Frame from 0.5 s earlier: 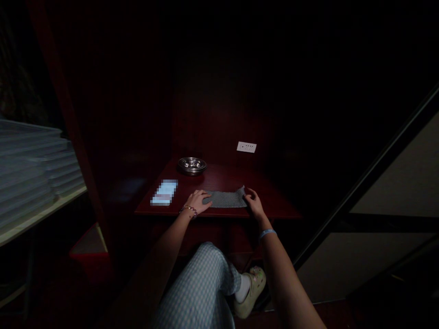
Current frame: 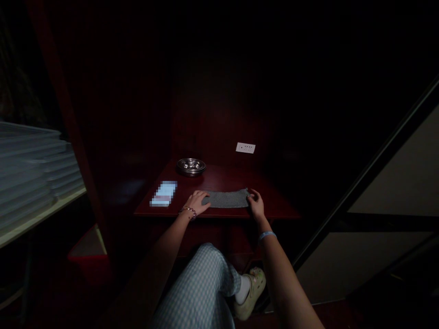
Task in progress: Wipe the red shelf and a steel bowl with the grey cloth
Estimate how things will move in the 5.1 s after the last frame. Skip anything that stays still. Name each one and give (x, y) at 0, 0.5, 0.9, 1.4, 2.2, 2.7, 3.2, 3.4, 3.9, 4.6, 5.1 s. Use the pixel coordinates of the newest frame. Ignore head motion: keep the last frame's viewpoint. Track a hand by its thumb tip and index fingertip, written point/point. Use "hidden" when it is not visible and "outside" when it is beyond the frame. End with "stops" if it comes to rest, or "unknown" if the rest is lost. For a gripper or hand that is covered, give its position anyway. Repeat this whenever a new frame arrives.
grey cloth: (225, 199) (217, 196) (207, 197) (214, 194) (212, 195) (212, 196) (212, 195) (212, 195) (212, 197) stops
left hand: (209, 202)/(210, 197) (209, 201)/(208, 190) (198, 196)/(203, 184) (198, 197)/(202, 186) (199, 199)/(204, 188) (200, 199)/(202, 181) (199, 199)/(204, 184) (199, 198)/(205, 186) (206, 192)/(208, 187) (209, 200)/(208, 191) (214, 202)/(211, 193)
right hand: (248, 194)/(250, 189) (232, 187)/(234, 181) (209, 191)/(211, 185) (201, 196)/(203, 187) (207, 205)/(201, 200) (206, 204)/(200, 199) (207, 206)/(201, 200) (204, 207)/(200, 199) (218, 191)/(216, 183) (218, 196)/(217, 188) (213, 202)/(213, 190)

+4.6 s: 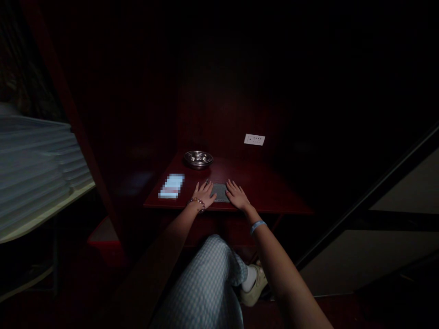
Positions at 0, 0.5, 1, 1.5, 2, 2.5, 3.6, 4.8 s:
left hand: (216, 194)/(215, 184) (221, 196)/(219, 186) (220, 197)/(217, 186) (221, 195)/(215, 185) (213, 191)/(216, 184) (218, 192)/(216, 185) (221, 194)/(212, 184) (207, 180)/(205, 176)
right hand: (226, 190)/(224, 182) (220, 195)/(221, 184) (224, 191)/(223, 183) (226, 192)/(224, 183) (227, 190)/(225, 184) (228, 191)/(225, 187) (222, 194)/(223, 187) (224, 192)/(218, 188)

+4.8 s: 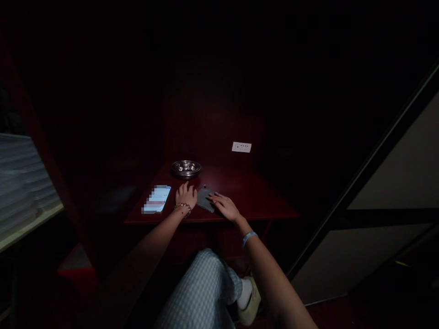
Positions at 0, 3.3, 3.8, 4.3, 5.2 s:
grey cloth: (206, 199) (231, 193) (232, 193) (216, 183) (222, 186)
steel bowl: (186, 167) hidden hidden (209, 185) (214, 187)
right hand: (213, 200)/(207, 197) (218, 200)/(219, 194) (227, 193)/(227, 196) (218, 183)/(214, 183) (222, 186)/(224, 185)

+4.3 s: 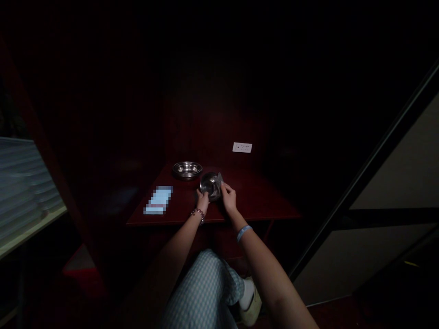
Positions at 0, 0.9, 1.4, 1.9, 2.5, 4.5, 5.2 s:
grey cloth: (217, 184) (223, 187) (224, 189) (226, 190) stops
steel bowl: (210, 186) (214, 188) (215, 188) (215, 188) (219, 186) (216, 189) (216, 189)
left hand: (208, 191)/(203, 185) (211, 189)/(210, 185) (207, 184)/(209, 183) (210, 185)/(208, 183) (218, 194)/(215, 187) unknown
right hand: (219, 184)/(215, 184) (223, 187)/(225, 186) (220, 188)/(220, 189) unknown

